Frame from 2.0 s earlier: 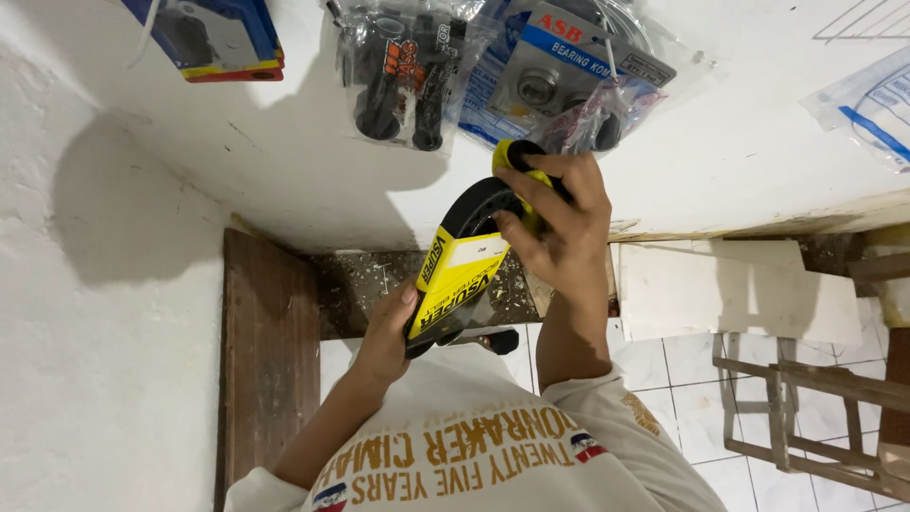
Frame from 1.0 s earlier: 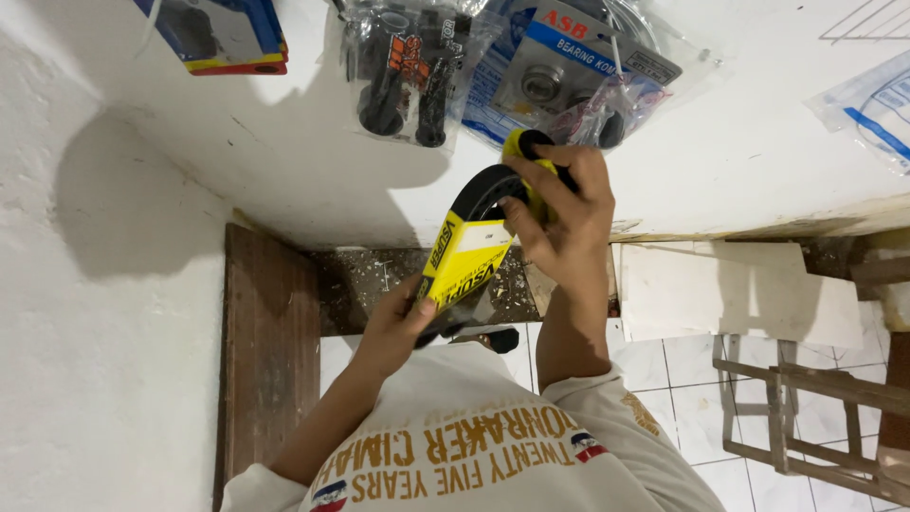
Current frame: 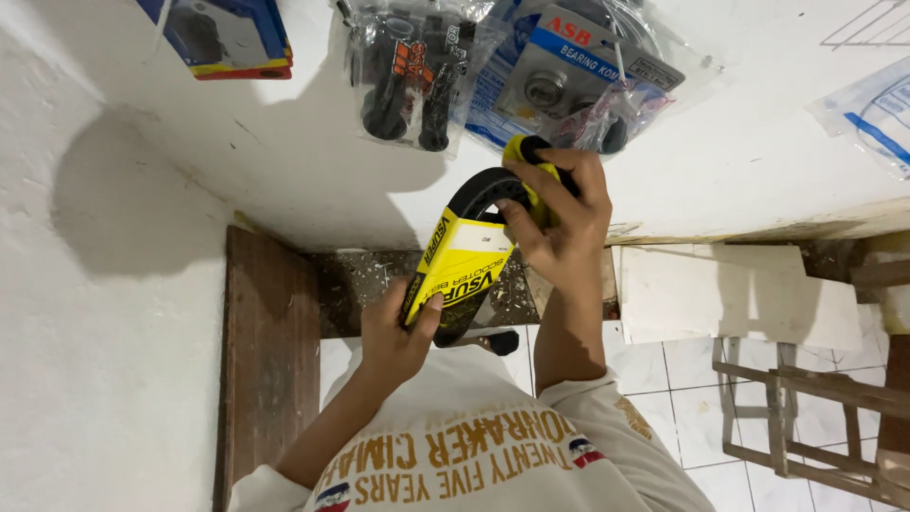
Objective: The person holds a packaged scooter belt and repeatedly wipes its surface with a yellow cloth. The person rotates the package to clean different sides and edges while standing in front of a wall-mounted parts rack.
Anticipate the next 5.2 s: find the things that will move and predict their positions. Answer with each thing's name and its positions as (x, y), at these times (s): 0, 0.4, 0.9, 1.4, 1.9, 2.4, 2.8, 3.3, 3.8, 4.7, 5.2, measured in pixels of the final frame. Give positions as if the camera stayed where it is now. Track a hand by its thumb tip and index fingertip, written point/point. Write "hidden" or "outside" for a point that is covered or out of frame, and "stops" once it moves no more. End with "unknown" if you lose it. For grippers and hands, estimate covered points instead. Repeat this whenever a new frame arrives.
scooter belt in yellow sleeve: (466, 257) (461, 258) (441, 242) (429, 237) (421, 227) (430, 227) (429, 230) (443, 216) (429, 243) (427, 241) (442, 209)
yellow cloth with black trim: (533, 169) (547, 188) (450, 263) (449, 243) (437, 259) (414, 275) (437, 257) (421, 242) (444, 206) (454, 207) (410, 249)
left hand: (439, 298)/(426, 297) (434, 299)/(426, 291) (421, 296)/(416, 283) (430, 296)/(416, 274) (404, 292)/(401, 258) (373, 278)/(401, 266) (378, 276)/(404, 261) (387, 280)/(406, 267) stops
right hand: (506, 204)/(518, 164) (505, 202)/(555, 166) (441, 295)/(444, 250) (446, 271)/(450, 226) (432, 285)/(433, 249) (410, 298)/(403, 268) (427, 281)/(432, 242) (416, 272)/(425, 228) (438, 228)/(453, 184) (448, 226)/(459, 183) (409, 271)/(411, 224)

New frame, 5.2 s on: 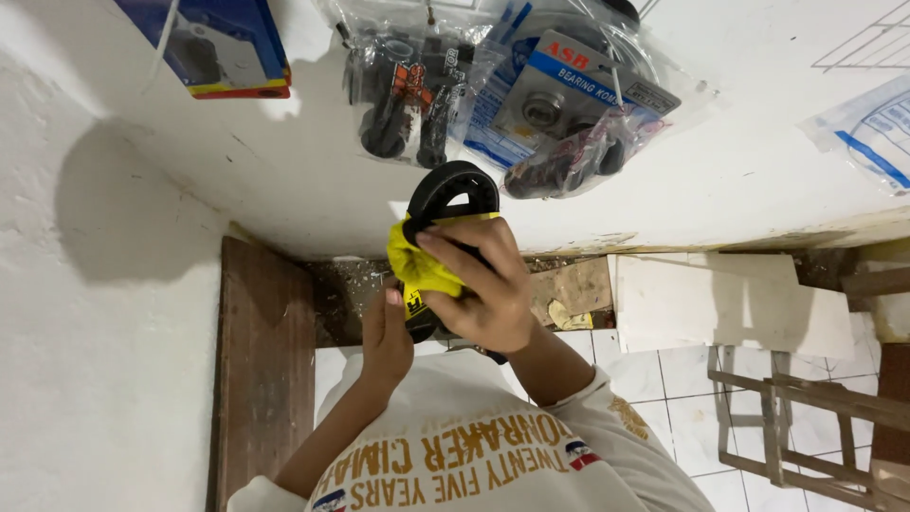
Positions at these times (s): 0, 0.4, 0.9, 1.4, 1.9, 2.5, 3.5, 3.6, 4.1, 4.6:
scooter belt in yellow sleeve: (449, 220) (427, 252) (436, 251) (436, 266) (396, 239) (426, 272) (460, 294) (472, 307) (446, 311) (477, 335)
yellow cloth with black trim: (424, 262) (487, 250) (446, 264) (490, 242) (500, 296) (484, 337) (519, 334) (537, 323) (496, 294) (535, 294)
left hand: (392, 293)/(413, 279) (373, 293)/(406, 283) (396, 301)/(414, 287) (389, 303)/(415, 292) (398, 289)/(379, 248) (416, 319)/(411, 265) (442, 330)/(436, 286) (455, 344)/(447, 296) (447, 354)/(439, 312) (439, 331)/(487, 351)
right hand: (422, 284)/(426, 237) (484, 259)/(496, 217) (437, 286)/(451, 237) (493, 252)/(501, 204) (501, 296)/(484, 285) (452, 376)/(454, 304) (515, 315)/(546, 274) (541, 322)/(539, 270) (480, 273)/(489, 259) (508, 262)/(514, 252)

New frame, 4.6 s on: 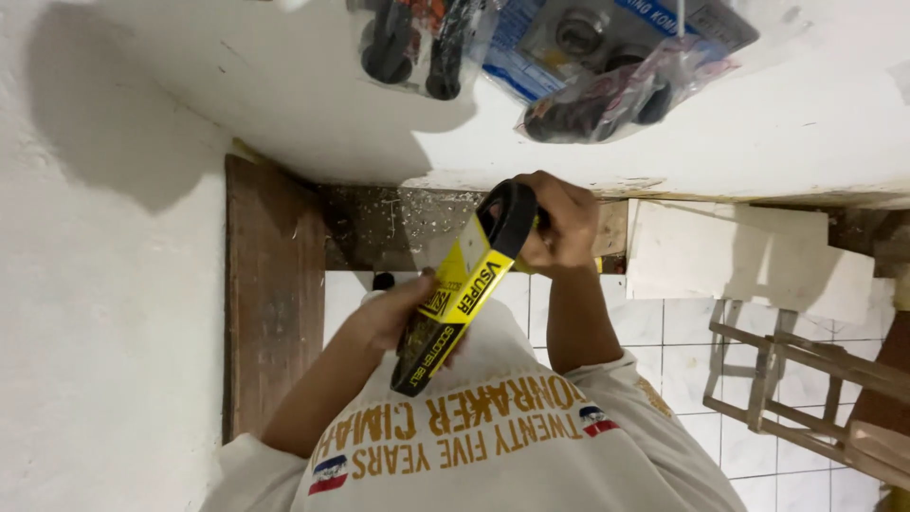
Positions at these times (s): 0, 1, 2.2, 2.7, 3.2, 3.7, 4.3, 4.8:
scooter belt in yellow sleeve: (464, 282) (529, 252) (514, 256) (499, 271) (500, 283) (499, 276) (512, 249) (512, 267)
yellow cloth with black trim: (532, 242) (659, 232) (592, 269) (585, 247) (592, 247) (591, 246) (565, 287) (576, 297)
left hand: (424, 273)/(475, 300) (511, 256)/(524, 251) (490, 264)/(506, 255) (480, 277)/(495, 267) (477, 290)/(491, 279) (475, 278)/(492, 273) (486, 247)/(516, 250) (488, 266)/(513, 262)
right hand: (505, 203)/(514, 192) (703, 264)/(654, 214) (600, 299)/(594, 263) (588, 270)/(581, 248) (588, 264)/(593, 251) (580, 263)/(584, 247) (567, 314)/(561, 284) (583, 309)/(582, 280)

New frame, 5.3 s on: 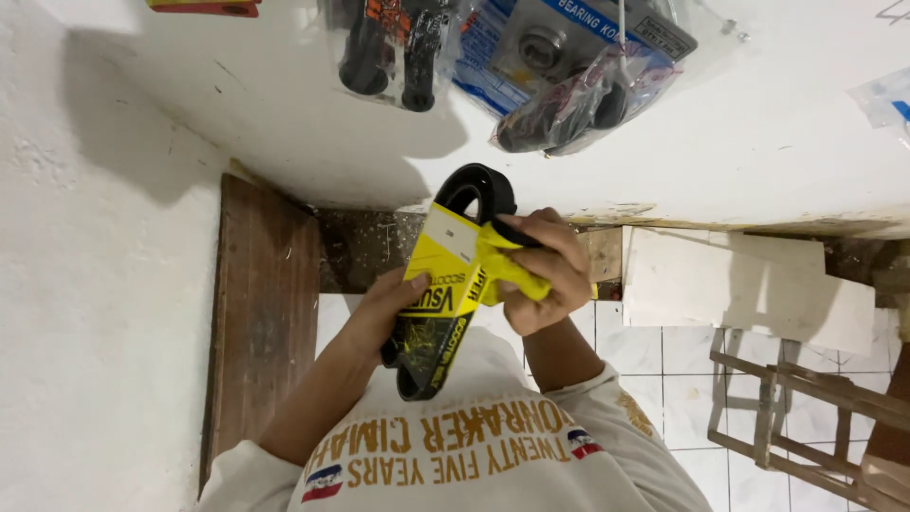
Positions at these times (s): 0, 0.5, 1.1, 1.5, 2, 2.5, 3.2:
scooter belt in yellow sleeve: (446, 279) (428, 260) (413, 248) (417, 248) (385, 214) (393, 216) (440, 270)
yellow cloth with black trim: (508, 263) (476, 255) (429, 306) (456, 276) (430, 306) (428, 318) (496, 291)
left hand: (420, 281)/(443, 283) (404, 255)/(431, 266) (386, 241)/(424, 252) (390, 238)/(429, 245) (363, 221)/(402, 214) (369, 225)/(406, 221) (410, 277)/(426, 270)
right hand: (504, 274)/(508, 254) (477, 257)/(480, 237) (431, 328)/(428, 298) (453, 284)/(451, 268) (425, 300)/(435, 310) (412, 310)/(411, 325) (492, 305)/(480, 293)

